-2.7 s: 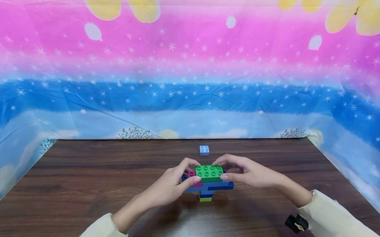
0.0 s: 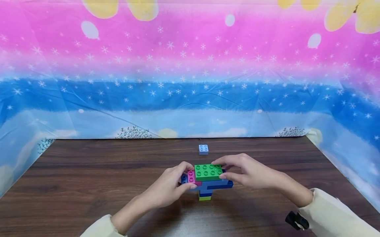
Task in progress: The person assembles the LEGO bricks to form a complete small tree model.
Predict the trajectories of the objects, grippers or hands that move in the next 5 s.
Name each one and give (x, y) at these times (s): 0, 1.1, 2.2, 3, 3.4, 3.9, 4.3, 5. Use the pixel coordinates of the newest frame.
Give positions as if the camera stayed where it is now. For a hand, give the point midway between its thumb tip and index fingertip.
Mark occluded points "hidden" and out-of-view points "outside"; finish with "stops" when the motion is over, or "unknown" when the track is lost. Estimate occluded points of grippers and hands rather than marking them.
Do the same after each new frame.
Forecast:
left hand: (192, 176) (196, 168) stops
right hand: (211, 168) (212, 169) (213, 169) (212, 169) (212, 168) (216, 153) (216, 154) (205, 148)

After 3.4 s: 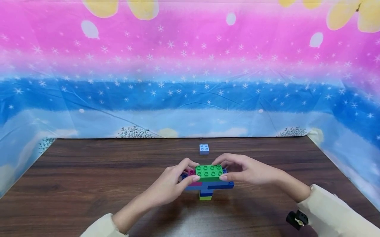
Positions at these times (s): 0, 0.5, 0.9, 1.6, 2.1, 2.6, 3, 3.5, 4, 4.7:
pale blue 2x2 LEGO brick: (204, 149) (204, 149) (204, 149) (204, 149) (204, 149) (208, 151) (211, 152) (215, 152) (216, 149) (210, 162)
right hand: (212, 168) (217, 153) (217, 153) (206, 147) (201, 148) (204, 149) (207, 149) (212, 150) (213, 147) (209, 158)

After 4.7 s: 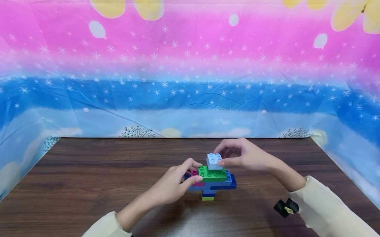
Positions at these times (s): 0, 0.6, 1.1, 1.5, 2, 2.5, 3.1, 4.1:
multicolored LEGO tree model: (209, 183) (209, 183) (209, 182) (209, 183) (209, 183) (209, 183) (209, 182) (207, 175)
right hand: (212, 157) (210, 165) (209, 165) (209, 166) (209, 166) (210, 166) (216, 169) (220, 165)

